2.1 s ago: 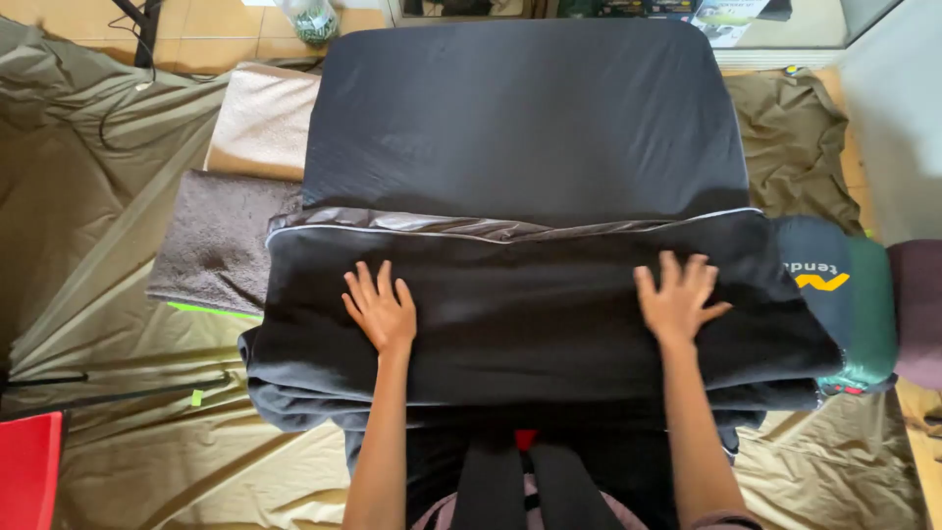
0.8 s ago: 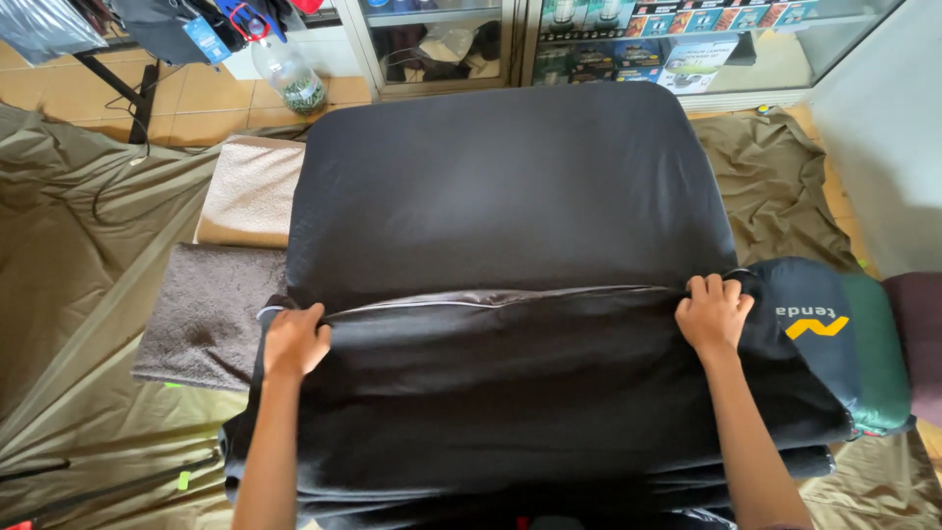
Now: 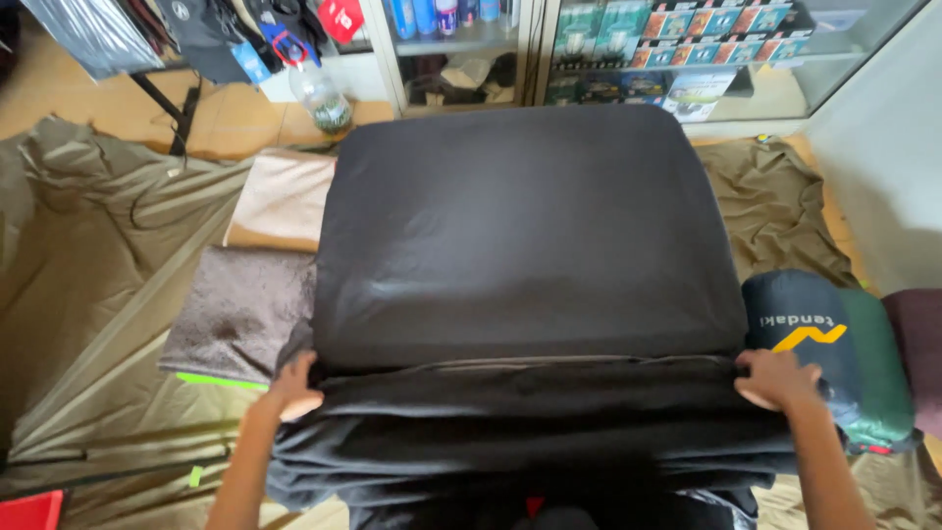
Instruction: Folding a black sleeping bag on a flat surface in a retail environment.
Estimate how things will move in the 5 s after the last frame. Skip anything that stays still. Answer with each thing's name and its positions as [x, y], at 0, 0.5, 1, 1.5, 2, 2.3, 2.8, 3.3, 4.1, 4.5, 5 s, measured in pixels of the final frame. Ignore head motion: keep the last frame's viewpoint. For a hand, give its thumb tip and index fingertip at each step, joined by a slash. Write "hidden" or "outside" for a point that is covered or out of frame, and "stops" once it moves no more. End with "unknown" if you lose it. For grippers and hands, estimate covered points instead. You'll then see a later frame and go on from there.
black and grey sleeping bag: [530, 430] [525, 445] [526, 454] [525, 371] [505, 70] [505, 84] [506, 168] [509, 198] [528, 300] [529, 291] [520, 286]
left hand: [316, 398]/[314, 353] [297, 438]/[327, 391] [322, 478]/[323, 461] [282, 386]/[255, 344] [266, 54]/[221, 33] [299, 107]/[299, 67] [286, 225]/[284, 198] [274, 301]/[275, 287] [280, 479]/[284, 480] [448, 334]/[444, 313] [449, 342]/[442, 317]
right hand: [744, 382]/[734, 362] [759, 436]/[722, 367] [739, 444]/[729, 390] [774, 399]/[799, 354] [767, 127]/[818, 80] [703, 138]/[700, 108] [716, 226]/[695, 210] [751, 305]/[764, 255] [774, 471]/[760, 448] [580, 316]/[579, 296] [552, 341]/[561, 312]

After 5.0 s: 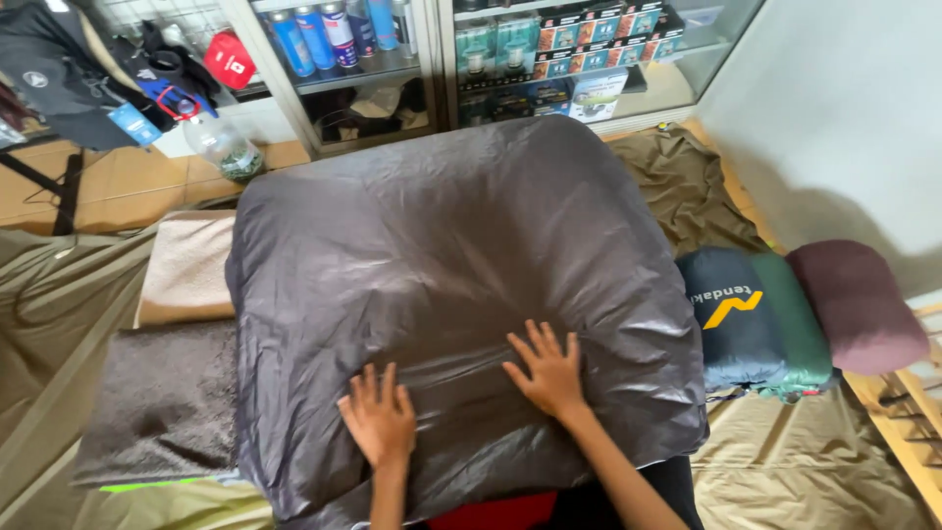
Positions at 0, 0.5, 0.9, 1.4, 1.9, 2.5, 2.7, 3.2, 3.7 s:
black and grey sleeping bag: [464, 317] [465, 316] [462, 293] [462, 299] [465, 325] [459, 335] [464, 335] [481, 328] [470, 332]
left hand: [400, 389]/[389, 365] [347, 383]/[311, 369] [378, 316]/[364, 293] [243, 379]/[249, 389] [243, 425]/[246, 428] [231, 454]/[243, 457] [234, 490]/[216, 477] [268, 445]/[264, 440] [232, 453]/[222, 446]
right hand: [506, 367]/[510, 335] [590, 313]/[616, 288] [461, 293]/[463, 265] [655, 273]/[669, 261] [684, 309]/[683, 321] [677, 313]/[683, 320] [696, 308]/[686, 326] [683, 274]/[686, 292] [691, 259]/[693, 264]

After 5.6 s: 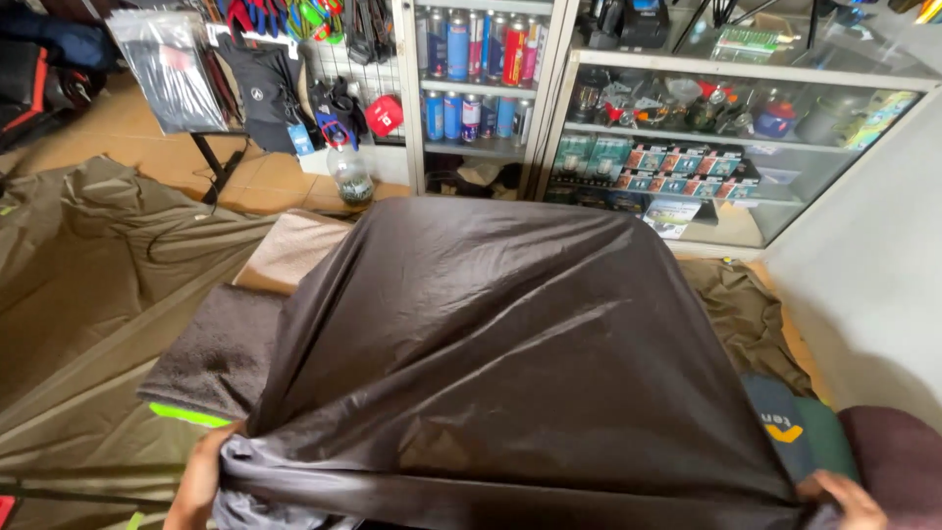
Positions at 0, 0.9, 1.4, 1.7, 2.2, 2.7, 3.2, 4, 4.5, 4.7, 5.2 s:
black and grey sleeping bag: [515, 375] [508, 347] [508, 338] [511, 329] [517, 324] [517, 338] [509, 360] [507, 357] [509, 341] [508, 344] [500, 356]
left hand: [233, 432]/[246, 437] [454, 379]/[448, 358] [314, 350]/[302, 350] [321, 338]/[309, 338] [302, 309]/[304, 307] [252, 307]/[260, 308] [252, 423]/[267, 436] [513, 380]/[513, 358] [493, 386]/[493, 363] [459, 380]/[456, 357] [378, 368]/[368, 350]
right hand: [818, 467]/[802, 480] [509, 380]/[517, 358] [701, 373]/[712, 382] [692, 346]/[699, 368] [710, 317]/[715, 322] [780, 316]/[782, 332] [754, 462]/[758, 467] [749, 470]/[756, 455] [524, 378]/[530, 357] [575, 389]/[588, 367] [740, 528]/[745, 506]

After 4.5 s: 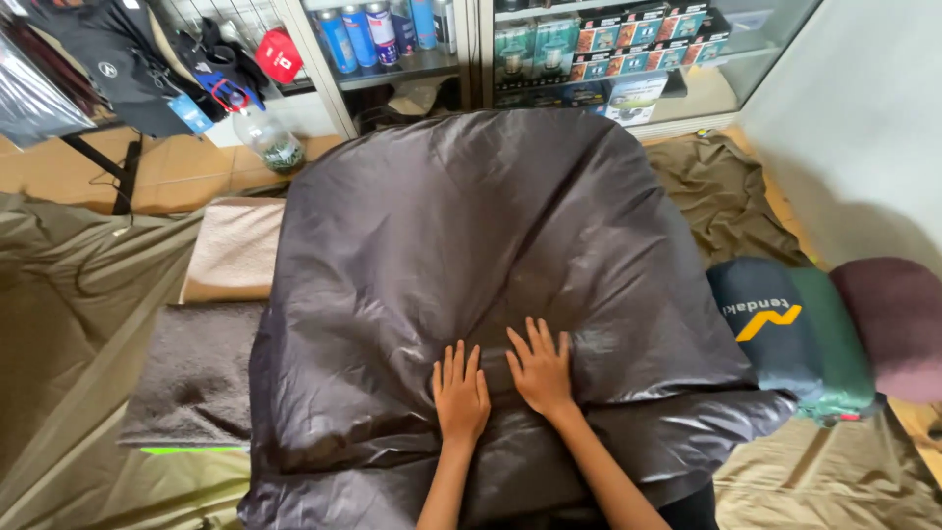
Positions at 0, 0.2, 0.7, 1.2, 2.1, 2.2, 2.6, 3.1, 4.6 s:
black and grey sleeping bag: [486, 317] [485, 317] [481, 326] [475, 328] [487, 333] [485, 328] [484, 325] [479, 332] [485, 357]
left hand: [479, 370]/[473, 345] [442, 370]/[433, 346] [350, 381]/[335, 362] [350, 382]/[336, 364] [267, 402]/[252, 403] [261, 403]/[258, 413] [269, 393]/[268, 402] [257, 385]/[255, 390] [427, 363]/[416, 337]
right hand: [510, 353]/[512, 327] [568, 347]/[577, 319] [754, 433]/[758, 412] [721, 400]/[720, 387] [720, 303]/[716, 301] [708, 298]/[704, 303] [716, 284]/[719, 290] [680, 292]/[696, 304] [475, 366]/[478, 344]

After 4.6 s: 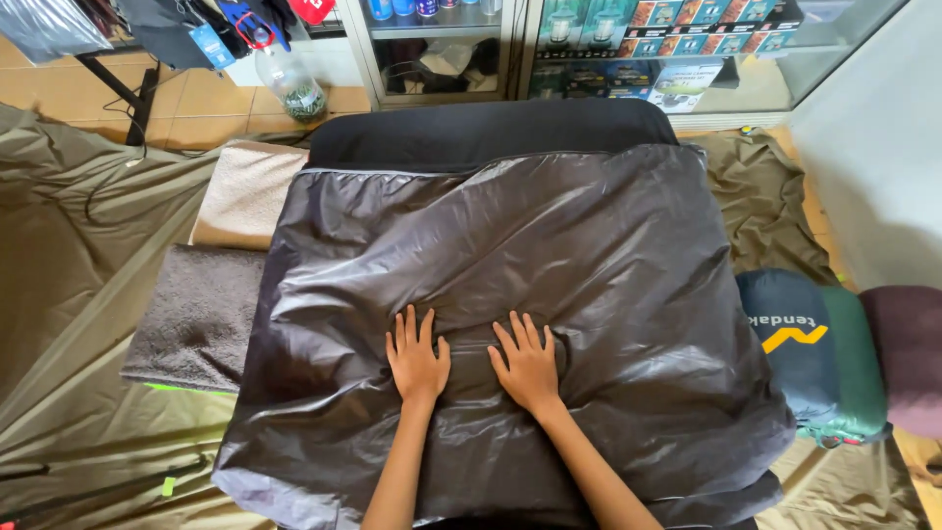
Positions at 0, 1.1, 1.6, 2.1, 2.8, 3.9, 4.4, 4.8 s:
black and grey sleeping bag: [500, 339] [501, 320] [505, 315] [506, 371] [517, 333] [484, 254] [477, 199] [503, 209]
left hand: [440, 337]/[431, 310] [284, 333]/[286, 335] [274, 334]/[274, 336] [248, 391]/[227, 392] [296, 251]/[298, 243] unknown
right hand: [490, 347]/[495, 324] [694, 297]/[722, 288] [726, 317]/[746, 336] [737, 361]/[771, 357] [694, 214]/[715, 214] [743, 97]/[751, 101] [680, 89]/[683, 89] [552, 130]/[554, 109]

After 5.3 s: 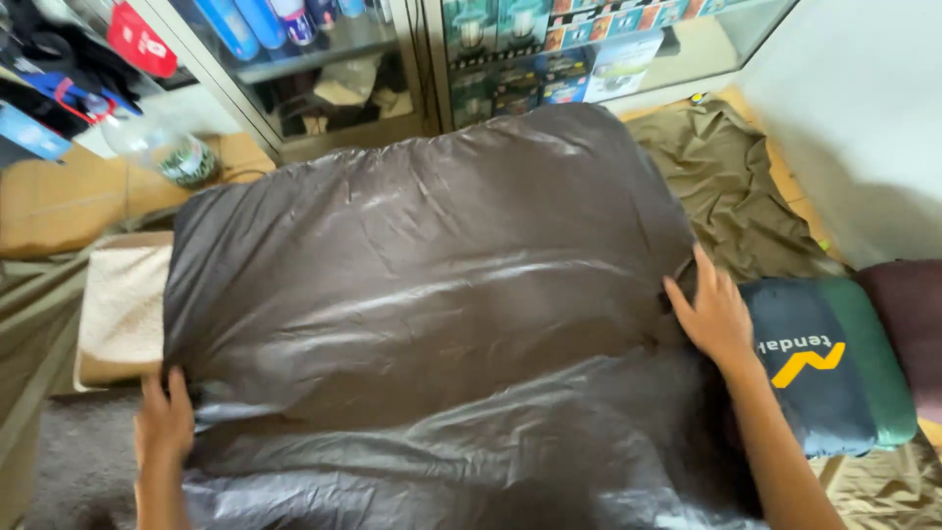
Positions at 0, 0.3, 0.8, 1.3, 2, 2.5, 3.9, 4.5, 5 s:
black and grey sleeping bag: [442, 331] [477, 368] [468, 471] [480, 444] [445, 448] [456, 464] outside [456, 466] outside
right hand: [669, 287]/[700, 248] [754, 439]/[765, 430] [769, 506]/[766, 497] outside [617, 439]/[627, 422] [611, 444]/[598, 412] [714, 352]/[733, 376] outside [768, 271]/[789, 293]

